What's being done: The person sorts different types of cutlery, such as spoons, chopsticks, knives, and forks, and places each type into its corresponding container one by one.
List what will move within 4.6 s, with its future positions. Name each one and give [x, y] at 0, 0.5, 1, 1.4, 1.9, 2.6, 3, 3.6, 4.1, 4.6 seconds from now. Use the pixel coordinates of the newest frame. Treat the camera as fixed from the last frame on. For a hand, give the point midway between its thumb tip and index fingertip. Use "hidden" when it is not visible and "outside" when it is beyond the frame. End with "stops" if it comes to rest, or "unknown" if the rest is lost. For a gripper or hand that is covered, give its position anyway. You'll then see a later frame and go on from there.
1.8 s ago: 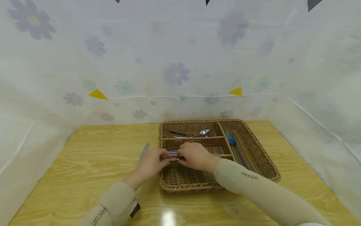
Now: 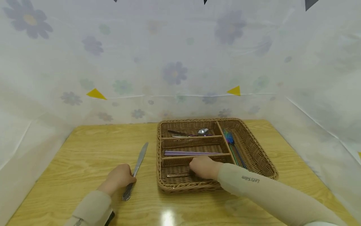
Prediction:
silver table knife with ornate handle: [136, 171] [134, 171] [132, 169] [131, 163] [132, 158] [147, 152] [160, 154] [190, 160] [191, 167] hidden
left hand: [134, 180] [133, 182] [131, 180] [129, 176] [129, 171] [142, 164] [151, 164] [168, 169] [173, 162] unknown
right hand: [198, 174] [194, 173] [192, 170] [192, 169] [192, 169] [184, 163] [177, 159] [180, 164] [190, 170] unknown

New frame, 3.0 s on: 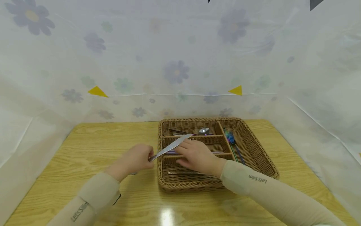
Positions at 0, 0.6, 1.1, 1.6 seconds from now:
silver table knife with ornate handle: [161, 153] [191, 159] [191, 167] hidden
left hand: [152, 162] [169, 167] [174, 161] unknown
right hand: [178, 158] [181, 163] [190, 170] unknown

